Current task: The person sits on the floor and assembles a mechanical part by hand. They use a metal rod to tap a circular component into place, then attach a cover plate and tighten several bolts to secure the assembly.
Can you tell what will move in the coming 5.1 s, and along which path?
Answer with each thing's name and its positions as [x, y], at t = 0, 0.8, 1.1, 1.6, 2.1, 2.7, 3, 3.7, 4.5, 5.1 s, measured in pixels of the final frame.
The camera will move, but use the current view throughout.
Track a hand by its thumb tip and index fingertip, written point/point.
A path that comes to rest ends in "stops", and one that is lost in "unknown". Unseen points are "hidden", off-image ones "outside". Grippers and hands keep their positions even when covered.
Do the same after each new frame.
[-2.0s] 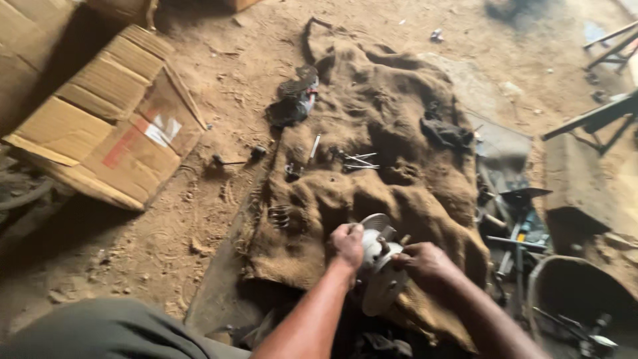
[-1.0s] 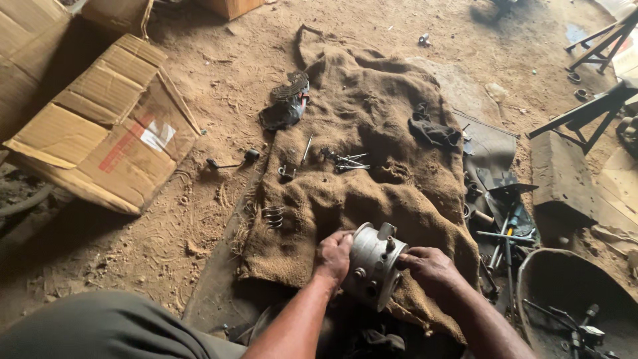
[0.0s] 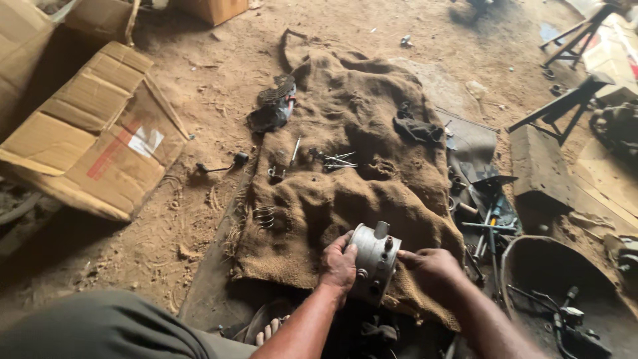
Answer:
round silver metal housing: [372, 262] [375, 263] [373, 264] [376, 254] [380, 251] [379, 255] [374, 253] stops
left hand: [355, 242]/[359, 230] [358, 248]/[352, 240] [363, 253]/[340, 225] [402, 264]/[344, 222] [399, 281]/[363, 222] [354, 277]/[387, 225] [358, 277]/[369, 216] [360, 279]/[367, 222] [358, 281]/[366, 221] [364, 282]/[369, 224]
right hand: [397, 250]/[402, 267] [402, 259]/[403, 261] [398, 257]/[402, 262] [405, 261]/[399, 261] [422, 235]/[424, 231] [418, 237]/[413, 224] [406, 229]/[400, 220] [377, 221]/[376, 222] [398, 215]/[395, 214] [377, 225]/[375, 225]

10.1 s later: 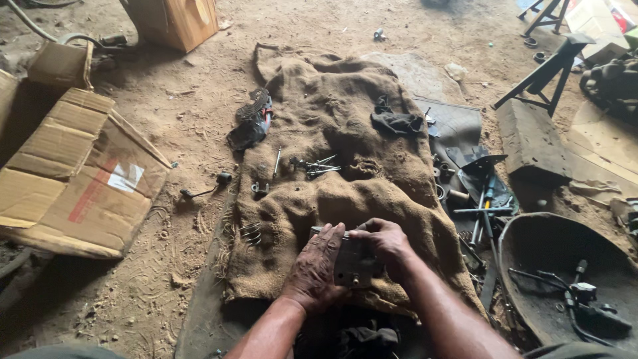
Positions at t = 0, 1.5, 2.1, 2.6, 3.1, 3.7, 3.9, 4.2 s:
right hand: [352, 234]/[358, 236] [350, 236]/[351, 229] [352, 231]/[354, 230] [347, 234]/[355, 234] [353, 233]/[354, 233] [354, 232]/[352, 232] [354, 231]/[353, 232] [381, 217]/[393, 203]

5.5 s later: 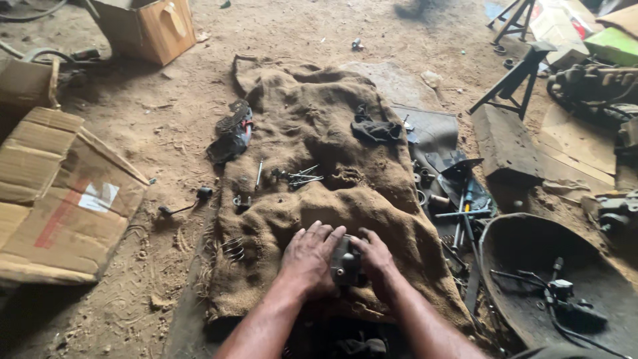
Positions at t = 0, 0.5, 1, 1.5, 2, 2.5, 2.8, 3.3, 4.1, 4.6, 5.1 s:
round silver metal housing: [340, 261] [334, 252] [296, 245] [304, 248] [309, 248] [298, 247] [294, 245] [299, 255] [287, 245] [296, 253] [295, 254]
long steel bolt: hidden hidden hidden hidden hidden hidden hidden hidden [354, 212] [309, 228] [306, 238]
left hand: [331, 287]/[339, 227] [324, 283]/[321, 206] [288, 273]/[265, 221] [305, 222]/[279, 207] [282, 207]/[277, 219] [275, 208]/[276, 225] [271, 211]/[273, 224] [271, 217]/[278, 222] [286, 213]/[282, 214] [292, 215]/[299, 222] [298, 216]/[297, 226]
right hand: [353, 238]/[359, 230] [359, 237]/[355, 231] [319, 249]/[324, 230] [303, 265]/[314, 229] [312, 187]/[311, 185] [302, 191]/[300, 180] [315, 191]/[314, 181] [310, 191]/[307, 182] [355, 216]/[357, 220] [319, 236]/[312, 241] [309, 241]/[304, 246]

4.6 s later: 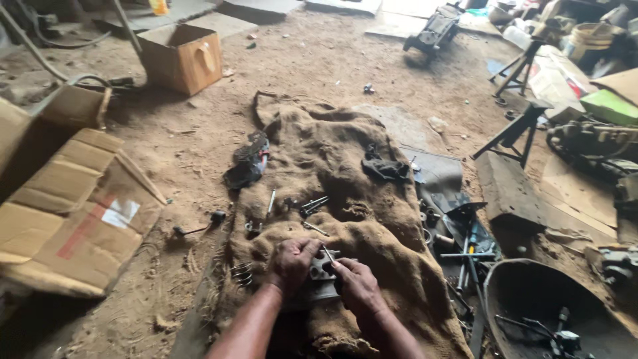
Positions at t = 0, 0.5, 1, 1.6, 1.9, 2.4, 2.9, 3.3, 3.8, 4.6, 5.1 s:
long steel bolt: [329, 255] [326, 264] [328, 278] [327, 278] [333, 290] [327, 311] [328, 311] [325, 311] [324, 309] stops
left hand: [316, 241]/[321, 248] [320, 243]/[318, 253] [322, 243]/[316, 256] [319, 242]/[317, 252] [315, 239]/[314, 251] [301, 234]/[297, 239] [303, 234]/[301, 241] [304, 235]/[300, 237] [303, 234]/[299, 238] [306, 233]/[302, 237] [310, 240]/[305, 245]
right hand: [338, 264]/[330, 269] [330, 267]/[324, 272] [334, 270]/[325, 277] [320, 282]/[324, 283] [330, 280]/[325, 282] [326, 324]/[325, 326] [326, 317]/[323, 320] [323, 317]/[322, 321] [321, 315]/[318, 318] [319, 297]/[324, 303] [320, 292]/[319, 304]

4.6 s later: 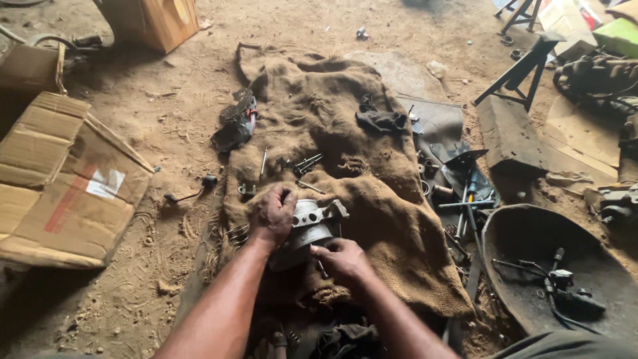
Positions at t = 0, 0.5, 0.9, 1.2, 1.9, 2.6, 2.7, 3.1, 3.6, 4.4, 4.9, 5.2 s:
long steel bolt: [321, 266] [319, 262] [316, 253] hidden hidden hidden hidden hidden hidden hidden hidden hidden
left hand: [295, 191]/[291, 195] [299, 197]/[296, 203] [300, 198]/[295, 201] [305, 197]/[298, 202] [296, 199]/[292, 206] [285, 198]/[288, 214] [289, 197]/[288, 214] [297, 201]/[293, 210] [296, 198]/[292, 216] [300, 202]/[298, 209] [297, 198]/[294, 215] [297, 199]/[292, 213]
right hand: [313, 254]/[319, 260] [313, 249]/[314, 261] [316, 255]/[327, 246] [317, 263]/[323, 226] [316, 250]/[317, 229] [311, 260]/[312, 229] [310, 261]/[312, 227] [310, 261]/[313, 229] [311, 258]/[313, 224] [317, 251]/[336, 242] [319, 247]/[322, 255] [317, 251]/[323, 251]

